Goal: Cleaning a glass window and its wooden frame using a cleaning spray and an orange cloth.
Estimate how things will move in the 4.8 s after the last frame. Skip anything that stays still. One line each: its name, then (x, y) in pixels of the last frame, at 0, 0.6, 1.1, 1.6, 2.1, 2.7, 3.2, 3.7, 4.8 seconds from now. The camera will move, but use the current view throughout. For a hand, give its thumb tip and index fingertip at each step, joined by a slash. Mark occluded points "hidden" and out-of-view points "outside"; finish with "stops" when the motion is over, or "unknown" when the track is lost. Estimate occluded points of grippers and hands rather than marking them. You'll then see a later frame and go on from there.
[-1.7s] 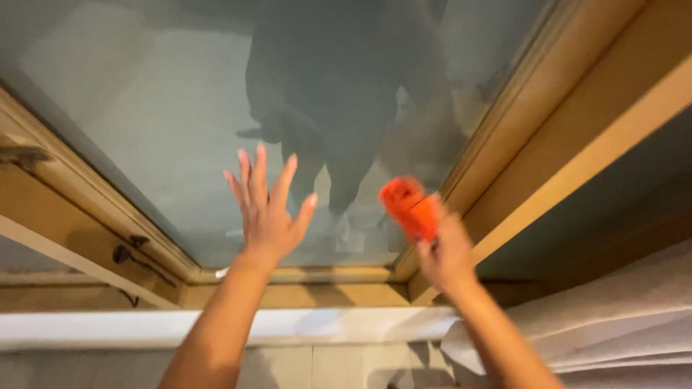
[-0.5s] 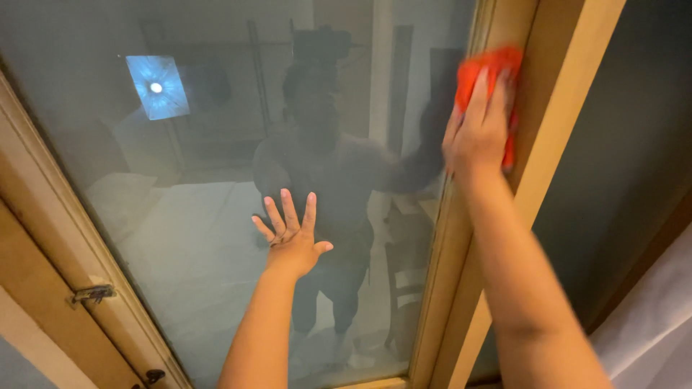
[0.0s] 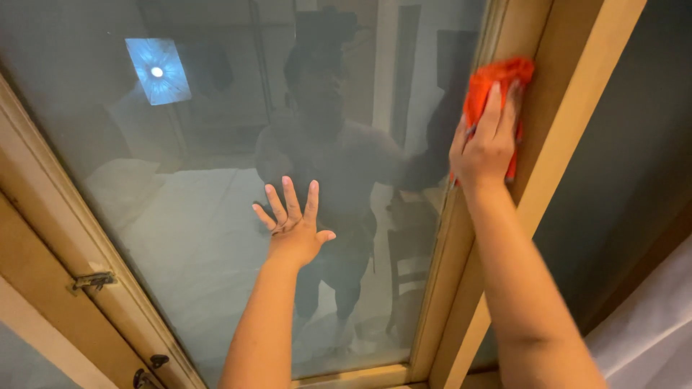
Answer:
orange cloth: (495, 97) (491, 83) (478, 130) (470, 158) (476, 137) (469, 162) (476, 128) (474, 135) (463, 143)
left hand: (332, 235)/(312, 184) (331, 241)/(307, 190) (332, 243)/(310, 191) (333, 247)/(310, 197) (332, 247)/(309, 197) (334, 259)/(305, 204) (330, 263)/(305, 208) (330, 268)/(305, 212) (329, 269)/(301, 221)
right hand: (470, 106)/(504, 76) (467, 98)/(500, 64) (453, 141)/(486, 111) (446, 167)/(479, 140) (446, 160)/(484, 128) (441, 173)/(469, 153) (452, 159)/(478, 132) (450, 150)/(484, 124) (448, 158)/(477, 128)

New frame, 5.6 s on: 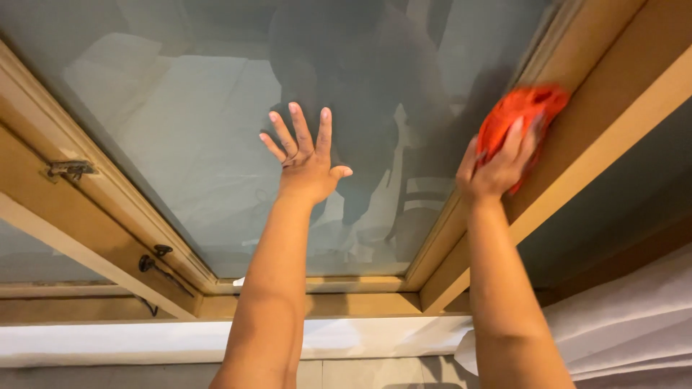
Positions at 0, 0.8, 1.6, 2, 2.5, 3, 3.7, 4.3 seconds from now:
orange cloth: (517, 117) (541, 77) (536, 88) (510, 129) (485, 168) (457, 203) (459, 220) (453, 229)
left hand: (350, 171)/(323, 110) (350, 171)/(323, 111) (350, 173)/(323, 114) (345, 171)/(317, 119) (349, 196)/(344, 148) (345, 197)/(351, 170) (346, 206)/(354, 172) (343, 206)/(352, 169)
right hand: (482, 136)/(522, 119) (501, 102)/(557, 75) (498, 108)/(549, 84) (470, 141)/(523, 125) (453, 172)/(495, 164) (430, 204)/(464, 196) (433, 220)/(468, 217) (425, 235)/(457, 227)

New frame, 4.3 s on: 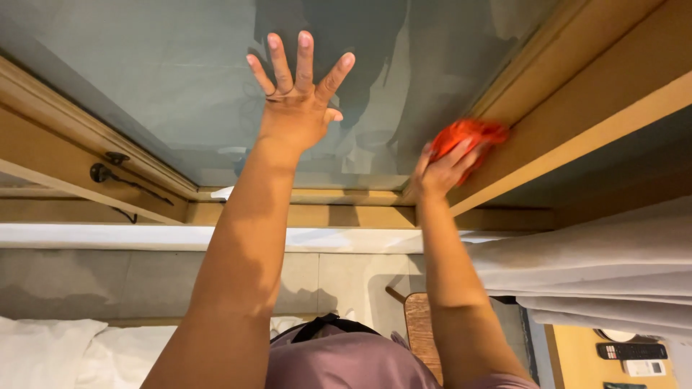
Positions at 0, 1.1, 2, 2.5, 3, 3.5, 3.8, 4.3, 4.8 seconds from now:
orange cloth: (467, 138) (434, 165) (481, 127) (464, 150) (435, 166) (417, 183) (450, 174) (440, 169) (404, 198)
left hand: (337, 111)/(346, 63) (338, 108)/(349, 59) (332, 109)/(342, 63) (325, 223)/(320, 188) (323, 234)/(317, 208) (310, 234)/(309, 216) (300, 230)/(301, 215) (295, 224)/(299, 211) (246, 189)/(213, 176)
right hand: (433, 144)/(473, 136) (406, 169)/(437, 159) (434, 138)/(483, 133) (417, 164)/(471, 158) (405, 173)/(447, 167) (406, 196)/(432, 179) (429, 188)/(465, 176) (425, 181)/(455, 169) (395, 215)/(401, 195)

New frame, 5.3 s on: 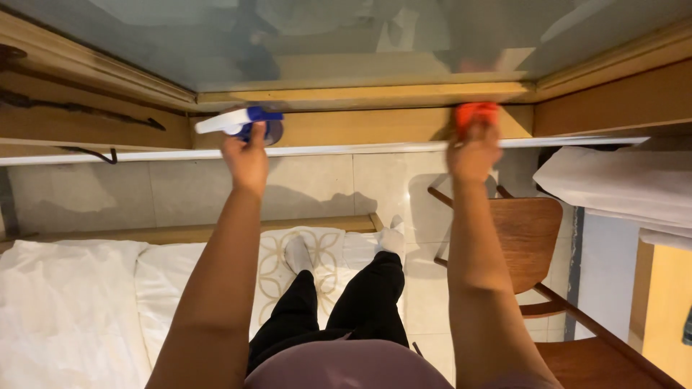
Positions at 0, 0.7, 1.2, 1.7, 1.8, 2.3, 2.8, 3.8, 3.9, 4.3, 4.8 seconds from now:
orange cloth: (476, 119) (472, 115) (474, 115) (431, 117) (482, 119) (457, 109) (401, 110) (300, 122) (347, 111) (296, 126) (286, 124)
blue spray bottle with white nozzle: (251, 124) (222, 131) (221, 115) (227, 111) (225, 110) (227, 110) (226, 108) (100, 184) (101, 163) (88, 114) (79, 105)
left hand: (263, 122)/(253, 118) (244, 133)/(223, 118) (242, 116)/(209, 99) (251, 115)/(214, 97) (252, 115)/(215, 97) (255, 114)/(219, 97) (256, 114)/(220, 96) (141, 175)/(113, 169) (132, 154)/(106, 149) (119, 120)/(81, 103) (111, 111)/(76, 97)
right hand: (457, 138)/(475, 119) (467, 136)/(472, 113) (463, 136)/(474, 112) (435, 136)/(436, 114) (461, 133)/(473, 112) (451, 133)/(456, 107) (408, 132)/(405, 110) (316, 135)/(305, 117) (347, 127)/(343, 107) (316, 142)/(302, 117) (306, 141)/(295, 115)

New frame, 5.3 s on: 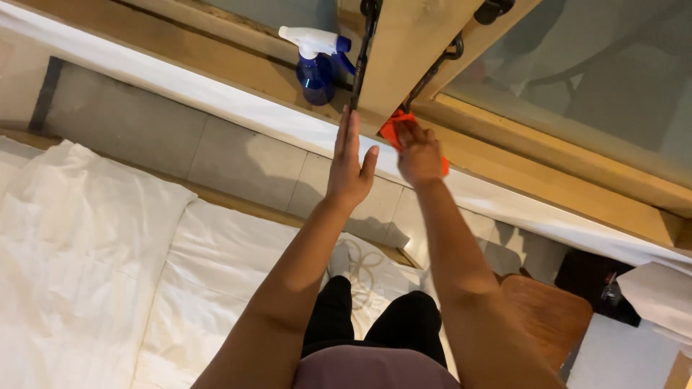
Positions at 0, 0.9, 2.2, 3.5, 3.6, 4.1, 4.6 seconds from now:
orange cloth: (402, 132) (412, 141) (650, 247) (606, 229) (631, 239) (626, 232) (600, 227)
left hand: (372, 145)/(346, 111) (400, 147)/(369, 103) (509, 200)/(535, 188) (502, 193)/(530, 180) stops
right hand: (413, 150)/(409, 125) (416, 155)/(415, 137) (651, 235)/(677, 248) (609, 224)/(645, 232) (624, 227)/(659, 241) (620, 222)/(660, 243) (598, 219)/(635, 241)

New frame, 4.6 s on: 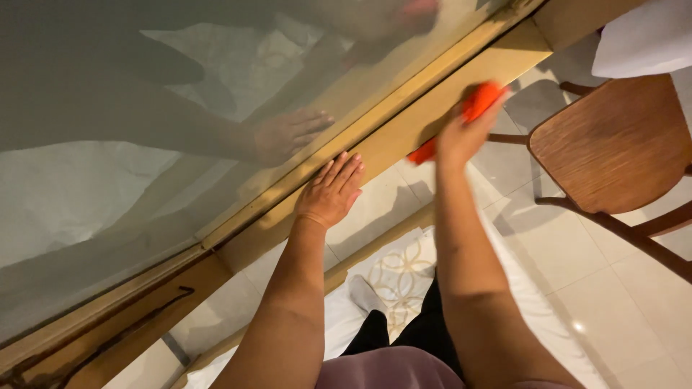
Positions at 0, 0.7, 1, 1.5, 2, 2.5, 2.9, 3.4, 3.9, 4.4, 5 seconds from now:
orange cloth: (467, 115) (448, 139) (421, 153) (406, 160) (389, 172) (354, 193) (310, 218) (298, 237) (470, 73) (520, 30) (465, 72)
left hand: (360, 192)/(362, 165) (361, 192)/(371, 162) (359, 191)/(373, 161) (368, 180)/(381, 149) (297, 220)/(297, 203) (302, 235)/(303, 222) (277, 266)/(277, 253) (276, 241)/(278, 226) (334, 213)/(340, 183) (341, 216)/(343, 187) (342, 214)/(344, 186)
right hand: (458, 109)/(504, 93) (434, 136)/(472, 122) (412, 152)/(452, 136) (403, 158)/(421, 144) (387, 171)/(410, 154) (353, 191)/(374, 173) (303, 213)/(338, 188) (294, 228)/(293, 224) (488, 59)/(519, 52) (542, 6)/outside (492, 51)/(521, 23)

